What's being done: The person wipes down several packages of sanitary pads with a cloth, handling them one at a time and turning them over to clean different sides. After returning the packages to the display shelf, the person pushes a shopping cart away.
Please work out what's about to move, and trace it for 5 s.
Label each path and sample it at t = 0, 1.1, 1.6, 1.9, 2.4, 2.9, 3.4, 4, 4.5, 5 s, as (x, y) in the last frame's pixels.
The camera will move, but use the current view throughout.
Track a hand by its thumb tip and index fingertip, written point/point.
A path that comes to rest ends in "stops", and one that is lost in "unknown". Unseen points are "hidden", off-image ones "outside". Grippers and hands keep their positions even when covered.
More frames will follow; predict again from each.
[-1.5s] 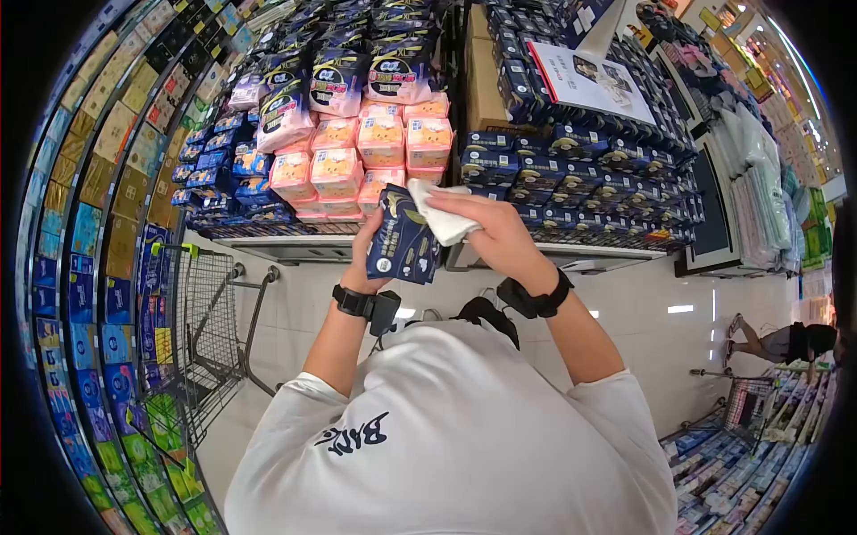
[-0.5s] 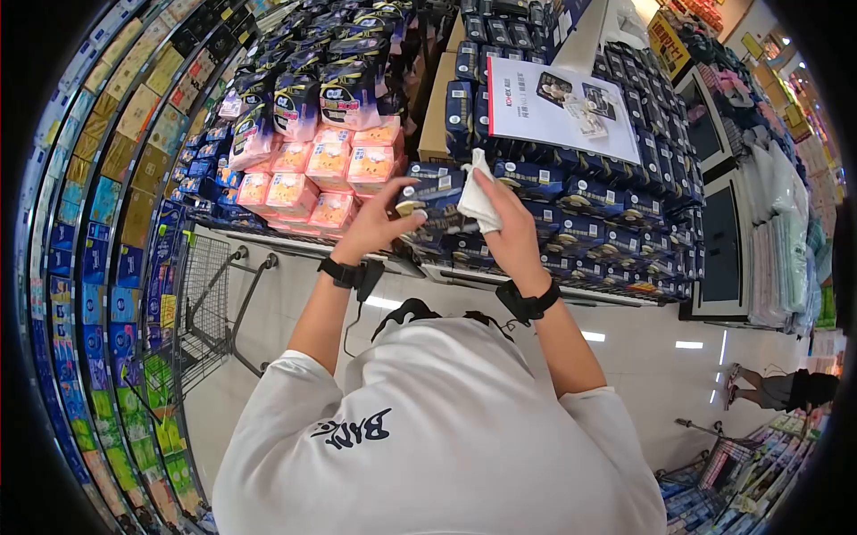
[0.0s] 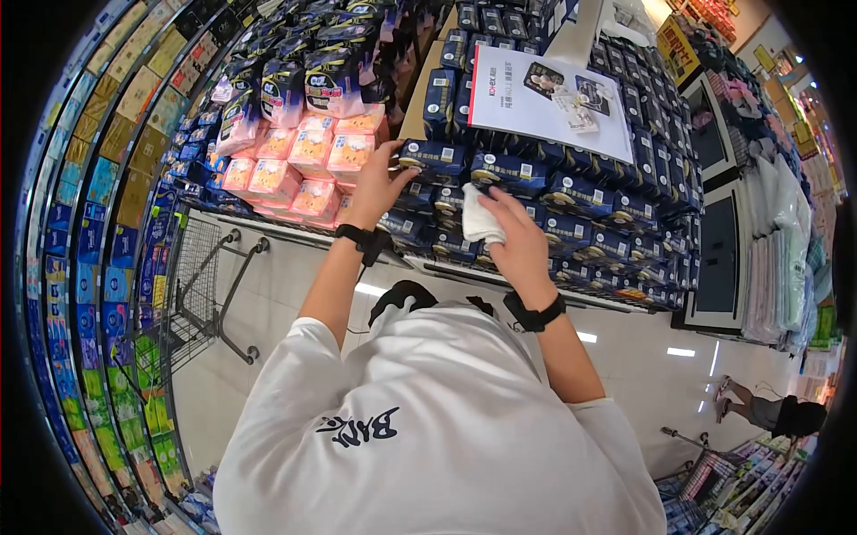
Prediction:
white cloth: (479, 217) (431, 216) (273, 218) (237, 205) (239, 126) (225, 139) (179, 137) (170, 197) (211, 246) (175, 249)
small navy pad package: (433, 158) (394, 182) hidden hidden hidden hidden hidden hidden hidden hidden
black and pink pad package: (240, 123) (240, 123) (240, 123) (240, 123) (240, 123) (225, 123) (203, 145) (226, 202) (226, 230) (218, 258)
left hand: (415, 171)/(402, 145) (367, 187)/(364, 167) (251, 206)/(262, 190) (223, 207)/(227, 185) (196, 157)/(201, 152) (206, 132)/(221, 119) (195, 159)/(199, 133) (203, 211)/(203, 192) (194, 202)/(228, 209) (202, 231)/(230, 234)
right hand: (495, 239)/(479, 202) (452, 234)/(437, 193) (290, 228)/(282, 197) (249, 218)/(243, 187) (239, 124)/(246, 119) (220, 137)/(233, 129) (179, 152)/(178, 129) (178, 224)/(166, 193) (215, 268)/(208, 232) (193, 277)/(168, 242)

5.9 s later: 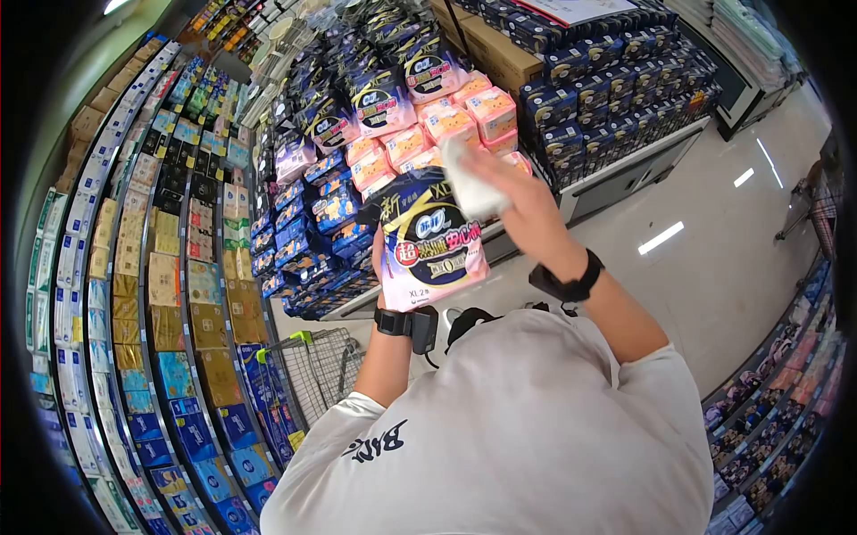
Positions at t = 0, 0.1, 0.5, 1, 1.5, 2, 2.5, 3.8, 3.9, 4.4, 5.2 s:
white cloth: (471, 179) (460, 173) (488, 185) (470, 210) (432, 220) (437, 229) (482, 177) (453, 210) (456, 194) (422, 214) (406, 213)
black and pink pad package: (428, 241) (432, 238) (434, 220) (427, 215) (431, 236) (429, 232) (451, 203) (446, 250) (445, 247) (437, 255) (432, 247)
left hand: (371, 224)/(420, 202) (379, 221)/(428, 202) (377, 203)/(426, 186) (400, 212)/(430, 202) (409, 221)/(429, 217) (403, 214)/(417, 212) (421, 195)/(411, 188) (408, 228)/(432, 220) (407, 228)/(433, 219) (396, 231)/(412, 219) (385, 220)/(400, 210)
right hand: (498, 203)/(463, 163) (486, 202)/(457, 155) (482, 213)/(474, 178) (486, 232)/(464, 179) (465, 236)/(428, 225) (479, 233)/(435, 207) (481, 195)/(480, 161) (475, 225)/(453, 189) (476, 216)/(449, 183) (438, 227)/(410, 207) (424, 224)/(393, 214)

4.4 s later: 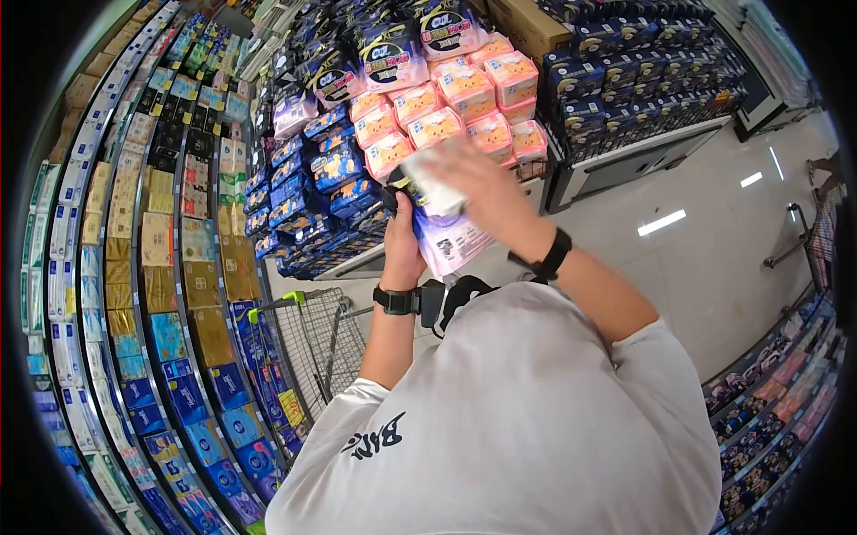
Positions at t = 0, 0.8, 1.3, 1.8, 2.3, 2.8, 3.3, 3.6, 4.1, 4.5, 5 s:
white cloth: (434, 182) (417, 179) (468, 169) (461, 171) (454, 203) (485, 167) (476, 159) (415, 184) (337, 216) (321, 230) (324, 211)
black and pink pad package: (445, 225) (441, 216) (409, 192) (427, 189) (416, 187) (421, 185) (423, 210) (410, 243) (372, 262) (297, 228) (283, 204)
left hand: (402, 196)/(420, 184) (391, 184)/(408, 173) (357, 183)/(391, 173) (403, 178)/(419, 174) (401, 174)/(421, 174) (380, 183)/(400, 173) (388, 221)/(380, 200) (384, 242)/(392, 235) (337, 262)/(348, 255) (275, 240)/(283, 233) (264, 211)/(266, 206)
right hand: (451, 197)/(422, 172) (436, 193)/(402, 180) (472, 192)/(451, 164) (484, 194)/(461, 143) (486, 209)/(440, 179) (477, 183)/(473, 157) (467, 174)/(461, 160) (433, 206)/(415, 163) (361, 228)/(323, 213) (338, 233)/(305, 221) (337, 216)/(314, 196)

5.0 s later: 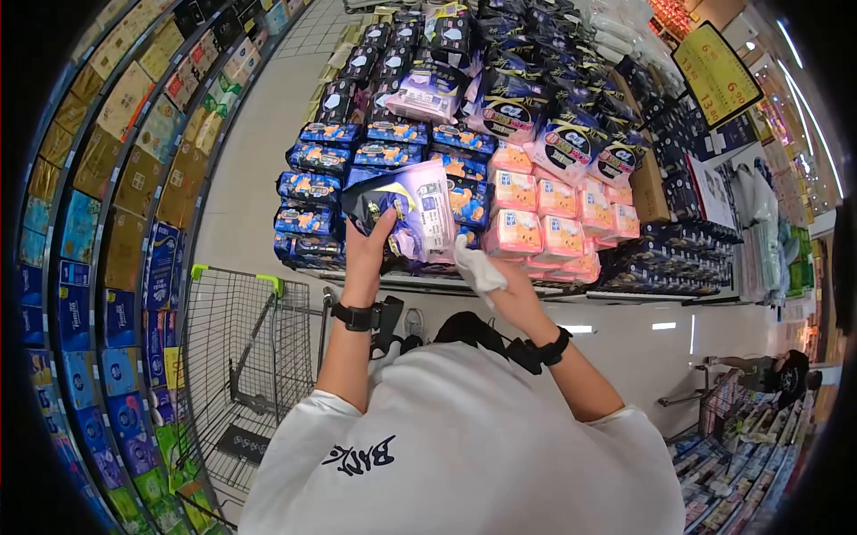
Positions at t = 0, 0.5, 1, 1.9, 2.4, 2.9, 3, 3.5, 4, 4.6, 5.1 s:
white cloth: (478, 269) (564, 262) (553, 269) (545, 172) (563, 183) (572, 188) (577, 189) (592, 196) (605, 195) (608, 261) (616, 328)
black and pink pad package: (404, 213) (472, 255) (487, 254) (518, 133) (517, 133) (519, 141) stops
black and pink pad package: (565, 150) (565, 150) (565, 150) (565, 150) (565, 150) (572, 147) (569, 146) (550, 149) (604, 158) (593, 219) (575, 275)
left hand: (391, 212)/(379, 198) (462, 253)/(479, 217) (463, 187)/(484, 199) (512, 133)/(497, 116) (511, 130)/(483, 99) (587, 139)/(602, 114) (589, 139)/(605, 114) (569, 144)/(586, 120) (619, 155)/(638, 137) (613, 201)/(618, 151) (584, 305)/(585, 241)
right hand: (491, 285)/(475, 245) (578, 252)/(544, 231) (556, 266)/(543, 251) (547, 183)/(549, 162) (566, 185)/(561, 175) (576, 196)/(571, 187) (581, 197)/(577, 188) (596, 205)/(595, 190) (607, 204)/(612, 189) (609, 266)/(617, 250) (616, 334)/(629, 305)

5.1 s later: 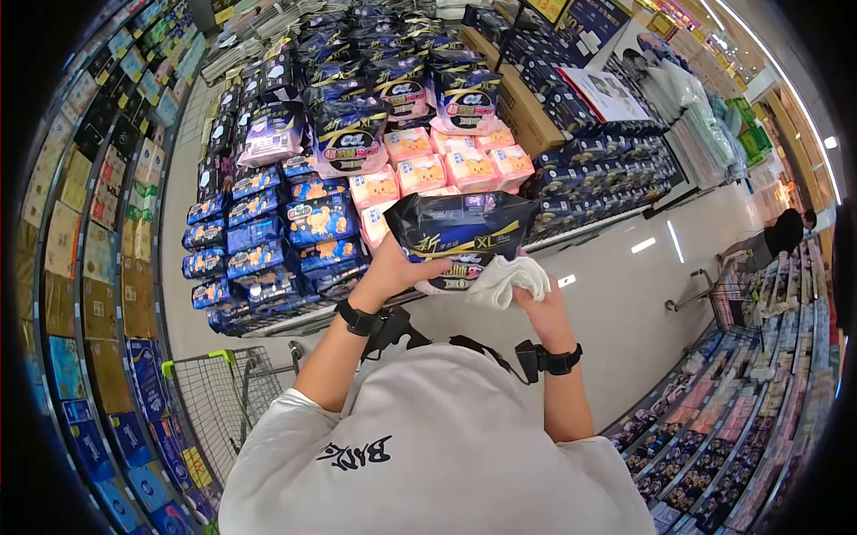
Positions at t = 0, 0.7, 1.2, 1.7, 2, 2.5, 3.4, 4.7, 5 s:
white cloth: (509, 280) (558, 268) (535, 255) (344, 219) (348, 213) (418, 195) (454, 170) (343, 210) (398, 193)
black and pink pad package: (458, 241) (491, 262) (438, 254) (398, 228) (391, 233) (388, 225) (411, 217) (322, 214) (344, 215)
left hand: (448, 270)/(428, 204) (501, 294)/(502, 242) (433, 258)/(424, 233) (367, 241)/(359, 213) (358, 238)/(347, 210) (370, 201)/(379, 197) (422, 189)/(439, 185) (281, 192)/(325, 182) (294, 196)/(325, 190)
right hand: (510, 285)/(516, 248) (565, 294)/(557, 258) (545, 255)/(539, 247) (378, 232)/(356, 198) (375, 224)/(350, 196) (432, 223)/(420, 172) (476, 192)/(455, 146) (374, 228)/(341, 189) (388, 205)/(389, 188)

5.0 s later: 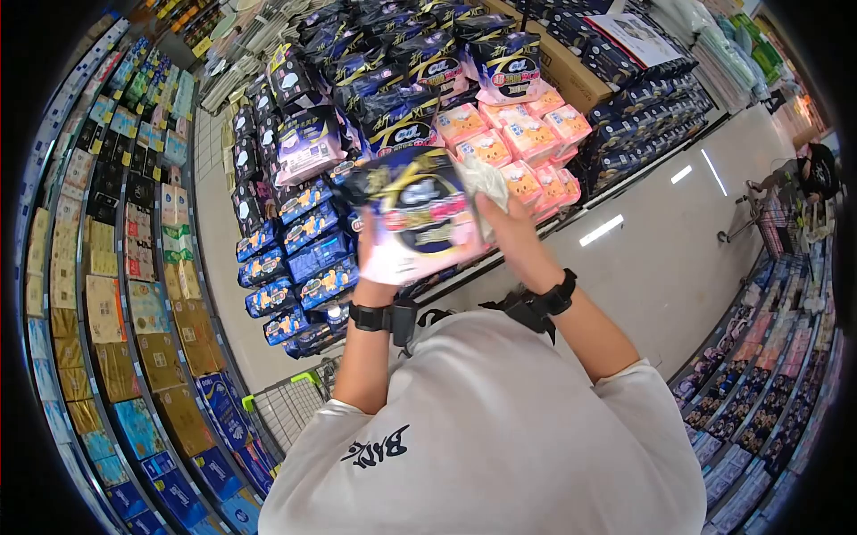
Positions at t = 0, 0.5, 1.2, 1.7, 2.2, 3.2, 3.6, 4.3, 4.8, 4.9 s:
white cloth: (483, 186) (460, 203) (436, 219) (435, 255) (448, 239) (456, 176) (403, 201) (374, 265) (489, 163) (483, 171)
black and pink pad package: (416, 215) (417, 225) (414, 231) (405, 241) (411, 238) (431, 227) (405, 227) (385, 209) (433, 193) (427, 199)
left hand: (363, 211)/(395, 195) (387, 207)/(410, 204) (377, 208)/(406, 210) (367, 220)/(396, 212) (365, 207)/(391, 199) (424, 235)/(433, 208) (380, 222)/(416, 197) (335, 231)/(374, 211) (391, 200)/(394, 190) (386, 200)/(403, 190)
right hand: (477, 202)/(470, 181) (487, 236)/(463, 178) (448, 241)/(418, 209) (458, 274)/(419, 267) (480, 253)/(433, 223) (478, 207)/(454, 152) (447, 213)/(393, 182) (403, 272)/(363, 267) (474, 191)/(478, 158) (475, 202)/(482, 160)

